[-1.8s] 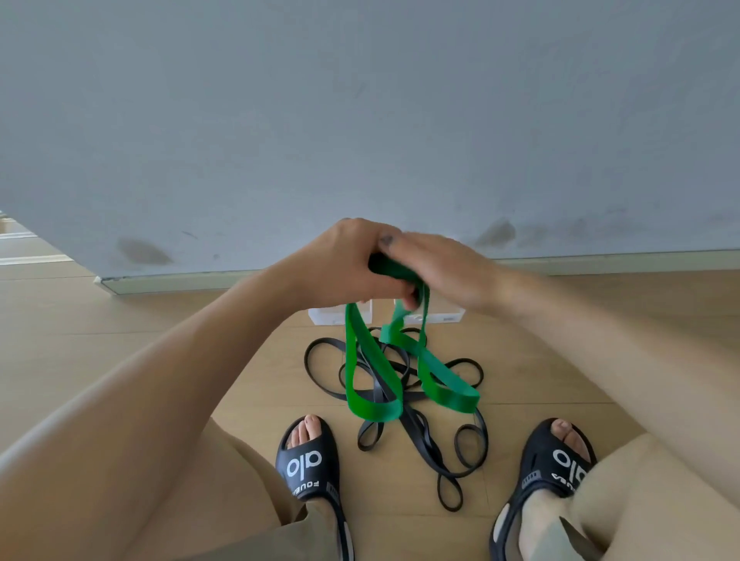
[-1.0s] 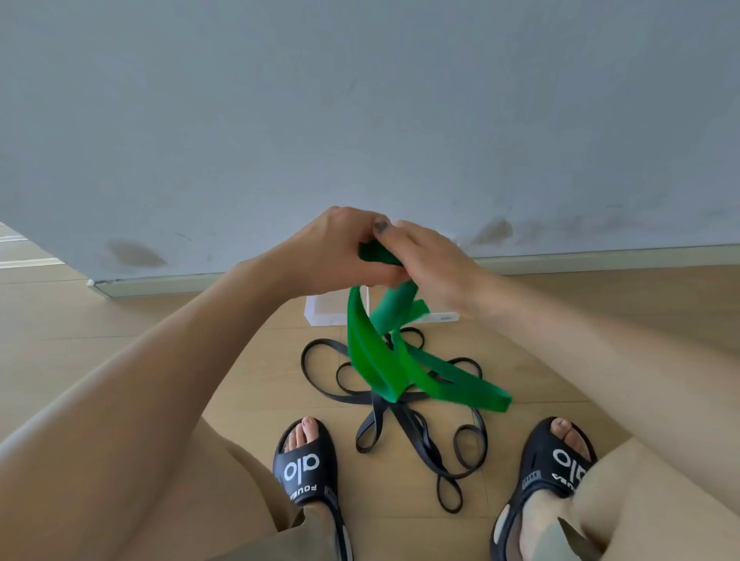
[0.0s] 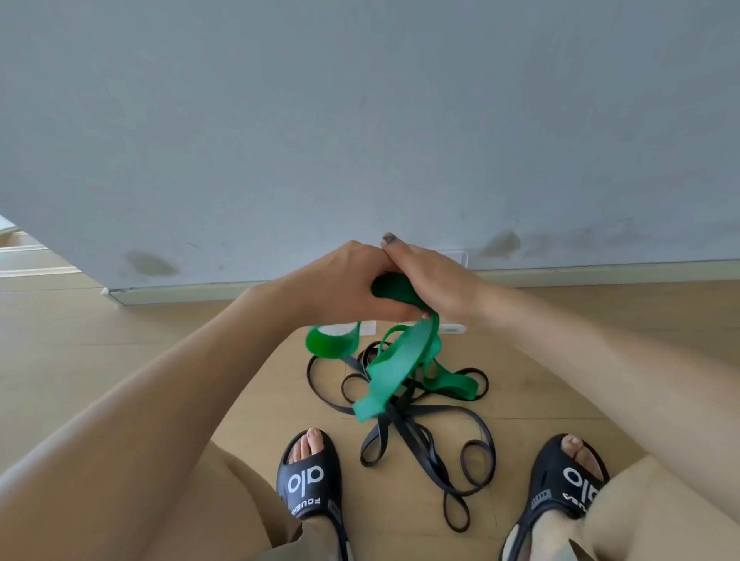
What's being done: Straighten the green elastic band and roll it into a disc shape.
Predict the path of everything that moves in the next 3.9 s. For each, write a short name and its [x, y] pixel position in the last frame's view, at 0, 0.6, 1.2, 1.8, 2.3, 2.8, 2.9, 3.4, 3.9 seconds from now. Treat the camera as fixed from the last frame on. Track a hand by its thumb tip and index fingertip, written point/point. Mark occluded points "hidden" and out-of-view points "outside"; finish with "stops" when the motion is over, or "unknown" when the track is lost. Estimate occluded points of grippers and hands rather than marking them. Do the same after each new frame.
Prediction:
green elastic band: [402, 345] [420, 288] [398, 332] [426, 323] [433, 313] [428, 305] [425, 301] [434, 303] [424, 310]
left hand: [417, 309]/[405, 300] [350, 286]/[352, 259] [387, 258]/[373, 241] [431, 253]/[415, 225] [441, 246]/[421, 227] [428, 239]/[415, 222] [429, 239]/[418, 214] [423, 234]/[413, 216] [415, 241]/[408, 219]
right hand: [384, 233]/[372, 279] [422, 255]/[452, 283] [390, 209]/[407, 251] [418, 222]/[423, 231] [428, 219]/[428, 226] [415, 220]/[427, 219] [419, 214]/[427, 212] [421, 221]/[428, 213] [417, 227]/[420, 223]

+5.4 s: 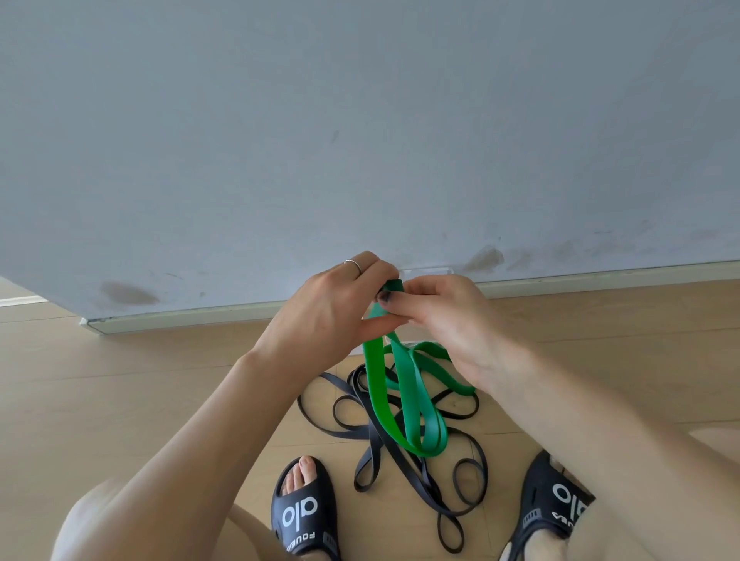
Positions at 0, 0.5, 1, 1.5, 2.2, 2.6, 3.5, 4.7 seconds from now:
green elastic band: [401, 370] [403, 369] [400, 372] [389, 366] [383, 363] [395, 362] [408, 353] [419, 388]
left hand: [402, 306]/[387, 286] [405, 308]/[386, 280] [392, 300]/[382, 281] [396, 299]/[379, 275] [389, 286]/[374, 268] [399, 290]/[381, 273] [404, 285]/[394, 284] [378, 311]/[382, 351]
right hand: [379, 296]/[384, 308] [390, 290]/[378, 301] [385, 288]/[365, 296] [388, 286]/[388, 288] [386, 271]/[383, 302] [386, 279]/[375, 304] [402, 242]/[345, 308] [370, 343]/[403, 335]

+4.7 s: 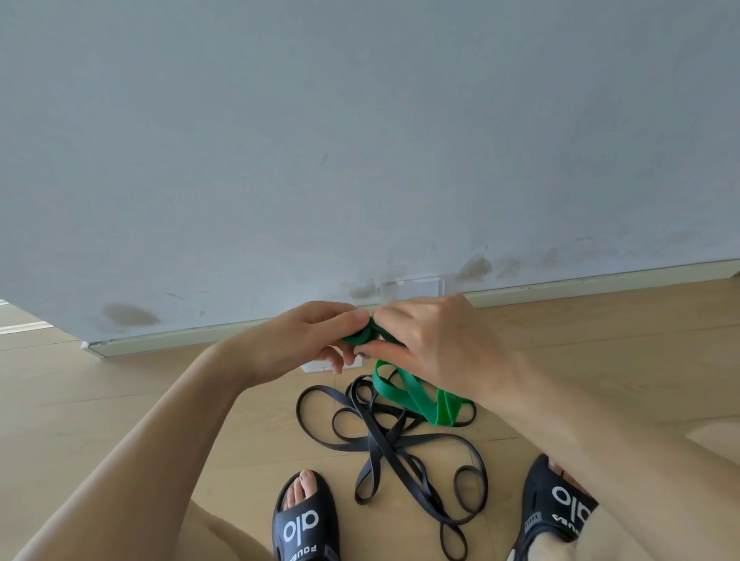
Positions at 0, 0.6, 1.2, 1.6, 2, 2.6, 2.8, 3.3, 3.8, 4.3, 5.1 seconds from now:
green elastic band: [407, 382] [416, 364] [411, 367] [430, 364] [419, 340] [406, 369] [407, 359] [397, 375] [396, 381] [398, 345] [399, 386]
left hand: [366, 311]/[372, 349] [348, 289]/[354, 313] [355, 274]/[366, 283] [371, 332]/[368, 315] [361, 303]/[364, 304] [371, 335]/[368, 322] [366, 315]/[370, 313] [378, 354]/[373, 336] [385, 365]/[379, 345] [368, 330]/[368, 318] [389, 374]/[386, 350]
right hand: [360, 341]/[391, 333] [395, 321]/[394, 301] [375, 275]/[360, 300] [362, 310]/[381, 318] [357, 286]/[353, 325] [350, 318]/[358, 329] [359, 308]/[340, 327] [349, 341]/[358, 356] [341, 330]/[351, 363] [355, 303]/[350, 340] [339, 348]/[356, 355]

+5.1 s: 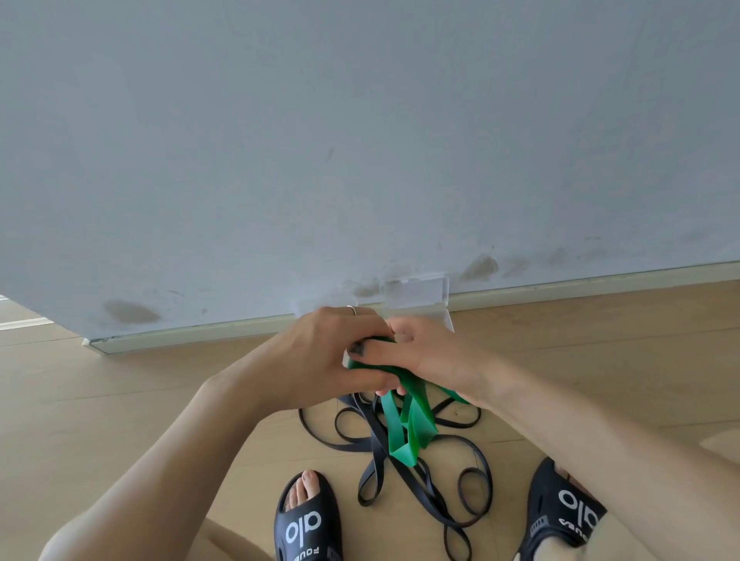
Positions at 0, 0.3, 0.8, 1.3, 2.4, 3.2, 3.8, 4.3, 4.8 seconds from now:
green elastic band: [408, 391] [403, 379] [404, 377] [406, 382] [406, 375] [410, 379] [405, 375] [395, 337] [410, 369]
left hand: [398, 378]/[395, 353] [385, 364]/[385, 343] [395, 364]/[392, 338] [398, 363]/[397, 335] [393, 357]/[394, 327] [398, 377]/[396, 343] [398, 368]/[398, 338] [379, 344]/[381, 320] [398, 371]/[397, 333]
right hand: [347, 351]/[363, 357] [358, 340]/[360, 359] [356, 330]/[359, 360] [353, 329]/[363, 364] [359, 327]/[361, 339] [354, 350]/[366, 355] [358, 338]/[364, 351] [378, 302]/[389, 342] [360, 338]/[370, 336]

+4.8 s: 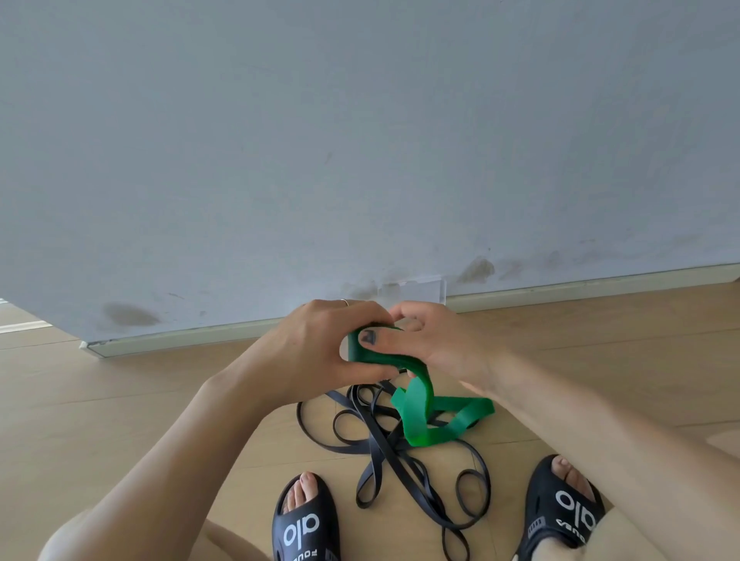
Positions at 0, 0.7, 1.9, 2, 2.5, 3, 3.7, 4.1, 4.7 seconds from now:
green elastic band: [407, 368] [389, 356] [397, 362] [393, 356] [381, 340] [378, 352] [390, 356] [387, 355] [388, 362]
left hand: [396, 369]/[395, 332] [380, 350]/[377, 335] [392, 356]/[392, 338] [388, 352]/[388, 335] [380, 356]/[379, 339] [376, 341]/[383, 327] [392, 355]/[391, 329] [386, 344]/[383, 330] [397, 367]/[391, 343]
right hand: [358, 337]/[368, 336] [370, 317]/[368, 323] [363, 336]/[366, 360] [369, 337]/[365, 359] [365, 343]/[367, 333] [367, 321]/[362, 353] [365, 336]/[370, 351] [371, 327]/[365, 354] [361, 342]/[368, 357]

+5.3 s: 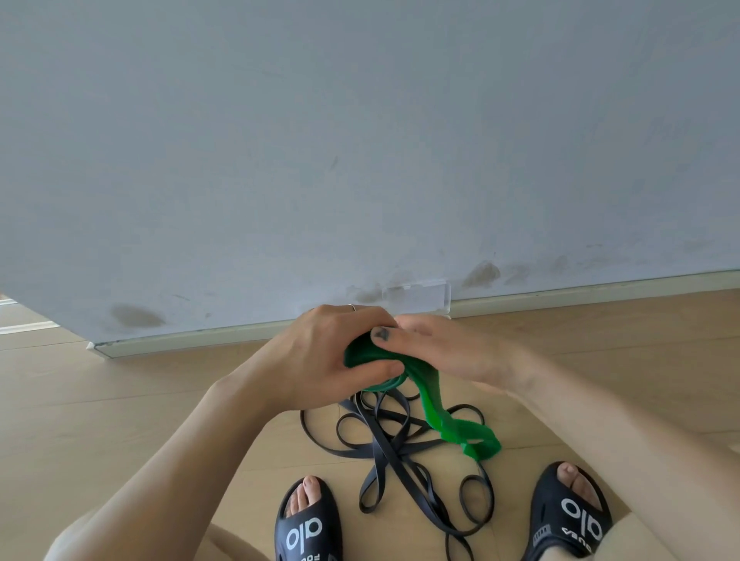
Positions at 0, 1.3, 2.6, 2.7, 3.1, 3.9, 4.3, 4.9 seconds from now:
green elastic band: [390, 360] [387, 355] [377, 346] [380, 347] [391, 364] [385, 353] [387, 355] [393, 366]
left hand: [397, 360]/[397, 343] [399, 357]/[396, 334] [383, 334]/[381, 314] [387, 332]/[385, 313] [404, 367]/[403, 343] [398, 357]/[394, 333] [401, 352]/[397, 325] [405, 368]/[399, 342]
right hand: [367, 328]/[369, 352] [370, 324]/[365, 351] [390, 320]/[372, 346] [394, 317]/[374, 343] [371, 334]/[373, 357] [377, 338]/[371, 359] [387, 330]/[372, 350] [373, 335]/[388, 352]

